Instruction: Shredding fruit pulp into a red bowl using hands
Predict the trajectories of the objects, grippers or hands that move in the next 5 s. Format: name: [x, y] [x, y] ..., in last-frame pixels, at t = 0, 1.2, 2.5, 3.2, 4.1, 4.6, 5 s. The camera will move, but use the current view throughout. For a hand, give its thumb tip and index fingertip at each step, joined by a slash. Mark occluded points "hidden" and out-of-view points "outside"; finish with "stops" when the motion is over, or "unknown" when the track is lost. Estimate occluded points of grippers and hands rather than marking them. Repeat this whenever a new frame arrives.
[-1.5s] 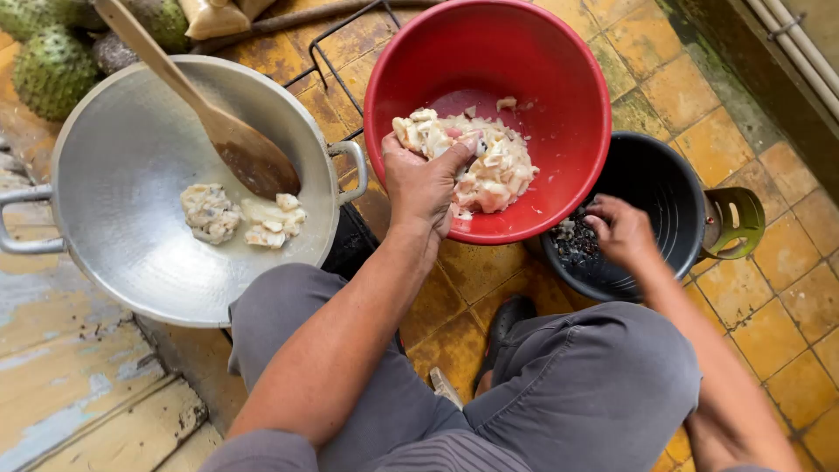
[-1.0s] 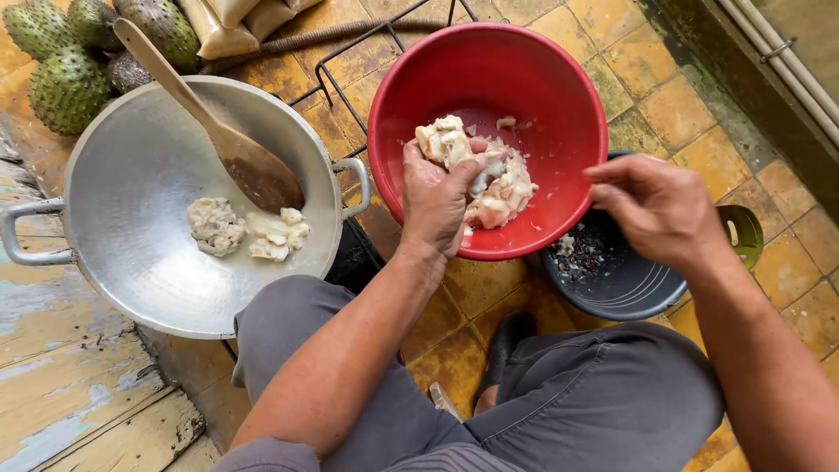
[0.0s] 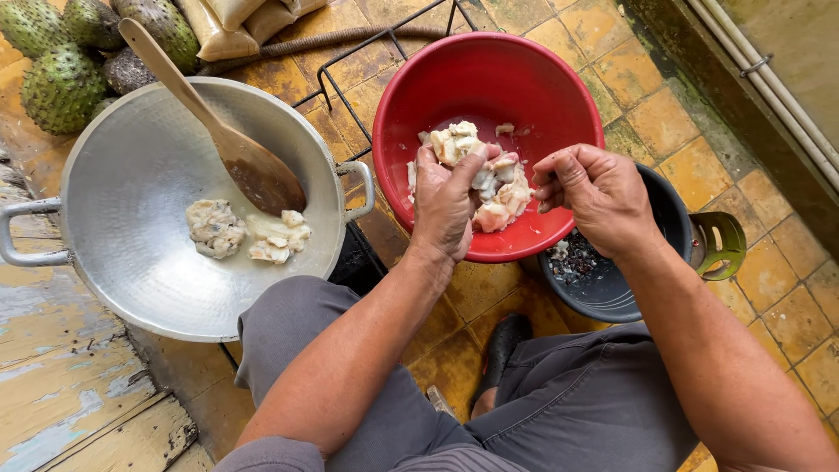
chunk of white soursop pulp: [458, 146] [462, 157] [492, 161] [493, 174] [490, 163] [481, 157] [483, 161]
left hand: [489, 151]/[454, 139] [472, 157]/[450, 146] [455, 131]/[510, 150] [512, 166]/[501, 163] [516, 174]/[488, 157] [506, 160]/[475, 147] [508, 165]/[477, 151]
right hand: [561, 157]/[545, 169] [540, 170]/[538, 168] [652, 221]/[648, 204] [536, 183]/[541, 151] [550, 173]/[548, 171] [566, 157]/[551, 147] [539, 177]/[545, 162]

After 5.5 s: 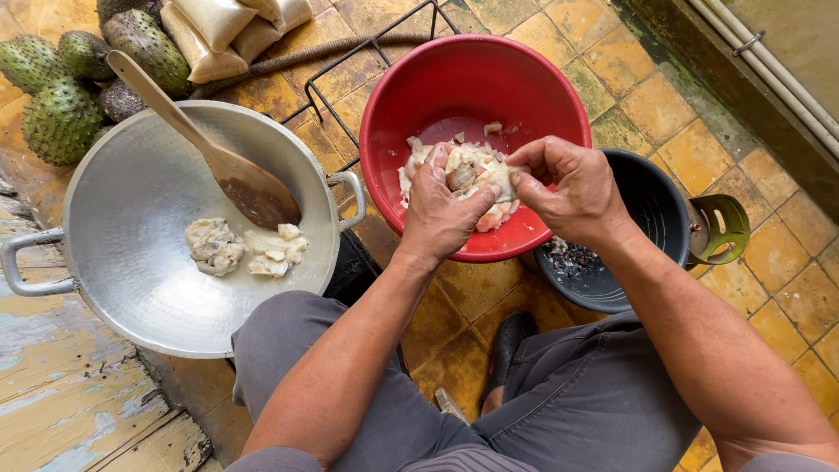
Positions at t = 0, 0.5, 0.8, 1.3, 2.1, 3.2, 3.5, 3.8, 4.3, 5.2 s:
chunk of white soursop pulp: [472, 172] [470, 171] [470, 174] [468, 173] [466, 172] [467, 173] [464, 172] [458, 170] [464, 173] [437, 163]
left hand: [487, 192]/[467, 164] [492, 186]/[468, 164] [497, 192]/[474, 167] [483, 178]/[462, 161] [481, 178]/[459, 164] [477, 176]/[456, 161] [479, 172]/[456, 158] [477, 170]/[455, 156] [486, 177]/[459, 162] [463, 167]/[435, 158]
right hand: [520, 180]/[516, 165] [523, 169]/[519, 168] [509, 185]/[502, 183] [542, 161]/[522, 155] [518, 172]/[509, 169] [513, 186]/[508, 179] [525, 178]/[521, 172] [513, 172]/[513, 166] [507, 178]/[508, 178] [518, 207]/[490, 211]

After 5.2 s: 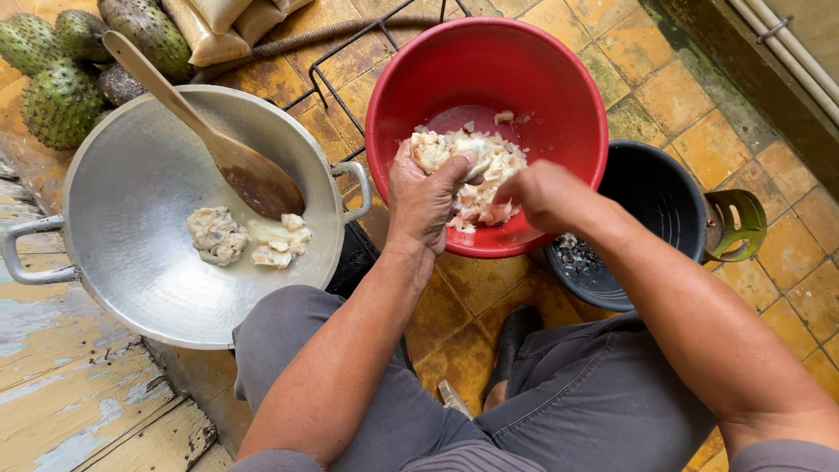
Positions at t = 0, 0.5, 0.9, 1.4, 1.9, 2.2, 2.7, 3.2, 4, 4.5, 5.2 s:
chunk of white soursop pulp: [446, 153] [431, 146] [433, 150] [429, 148] [434, 150] [437, 153] [460, 156] [480, 174] [484, 176] [480, 175] [478, 168]
left hand: [472, 157]/[443, 148] [454, 149]/[421, 144] [460, 149]/[429, 142] [457, 145]/[426, 138] [462, 148]/[432, 139] [463, 153]/[436, 142] [477, 178]/[467, 140] [513, 189]/[491, 162] [485, 182]/[480, 156] [475, 181]/[474, 158] [483, 165]/[476, 161]
right hand: [527, 199]/[498, 203] [513, 242]/[495, 237] [508, 245]/[495, 249] [502, 242]/[478, 239] [506, 242]/[491, 262] [521, 244]/[521, 248] [615, 217]/[612, 217] [522, 195]/[510, 192] [527, 181]/[527, 184] [537, 173]/[525, 171] [528, 167]/[520, 154]

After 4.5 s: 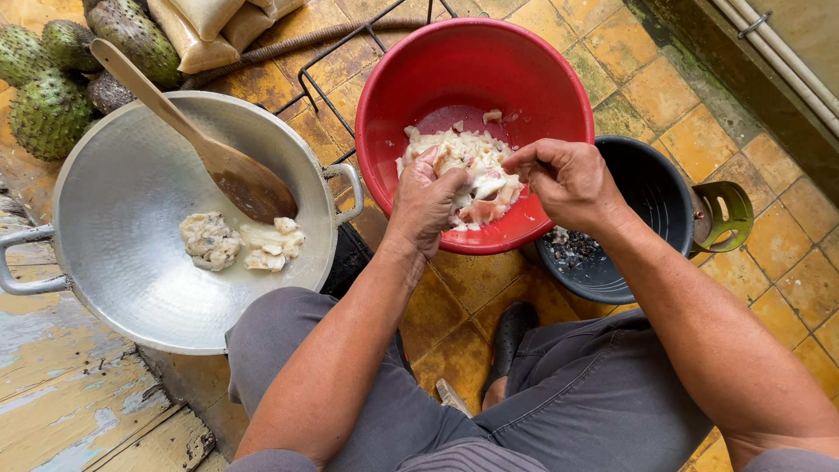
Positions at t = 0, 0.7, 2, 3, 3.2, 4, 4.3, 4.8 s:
left hand: [464, 180]/[463, 157] [472, 164]/[465, 159] [470, 174]/[460, 158] [482, 202]/[474, 160] [489, 199]/[478, 161] [491, 191]/[474, 162] [505, 184]/[475, 157] [496, 185]/[473, 158]
right hand: [526, 170]/[514, 169] [517, 164]/[509, 151] [529, 173]/[512, 173] [492, 196]/[492, 191] [504, 193]/[500, 190] [509, 171]/[515, 173] [510, 171]/[514, 172] [505, 177]/[506, 169]

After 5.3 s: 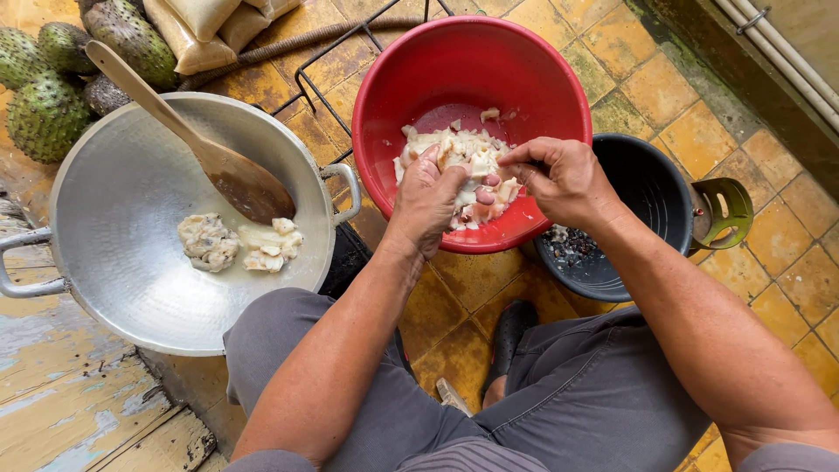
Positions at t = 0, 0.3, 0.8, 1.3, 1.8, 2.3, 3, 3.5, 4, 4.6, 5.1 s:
chunk of white soursop pulp: [467, 168] [470, 168] [468, 168] [468, 164] [465, 169] [464, 166] [451, 166] [447, 164] [446, 165] [453, 187] [476, 194]
left hand: [467, 168]/[468, 155] [484, 169]/[479, 162] [493, 177]/[485, 170] [492, 183]/[480, 170] [491, 177]/[483, 175] [491, 177]/[475, 170] [490, 171]/[463, 170] [484, 168]/[458, 167] [461, 157]/[449, 161] [422, 136]/[463, 141] [456, 145]/[474, 159]
right hand: [513, 172]/[507, 167] [519, 161]/[509, 157] [503, 189]/[502, 180] [505, 176]/[499, 175] [504, 181]/[497, 184] [511, 169]/[502, 168] [489, 191]/[496, 163] [502, 179]/[496, 169] [500, 171]/[500, 162] [504, 157]/[501, 153] [508, 169]/[500, 159]

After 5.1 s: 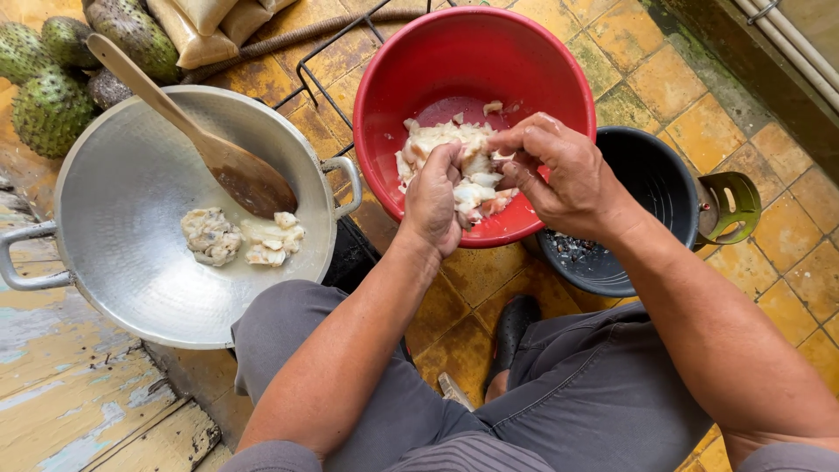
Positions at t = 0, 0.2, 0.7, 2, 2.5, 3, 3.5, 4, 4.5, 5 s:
chunk of white soursop pulp: [473, 186] [524, 189] [648, 174] [595, 217] [581, 217] [594, 213] [620, 217] [643, 213] [642, 214] [619, 165]
left hand: [452, 136]/[471, 150] [490, 110]/[556, 147] [636, 131]/[646, 159] [626, 159]/[595, 180] [604, 167]/[587, 184] [595, 195]/[589, 207] [619, 221]/[607, 209] [640, 223]/[632, 209] [616, 200]/[623, 203] [605, 202]/[603, 173]
right hand: [503, 159]/[494, 150] [571, 160]/[549, 168] [655, 197]/[652, 182] [592, 220]/[579, 210] [569, 223]/[572, 213] [597, 211]/[594, 195] [631, 222]/[631, 199] [650, 230]/[656, 197] [664, 199]/[655, 194] [613, 197]/[616, 161]

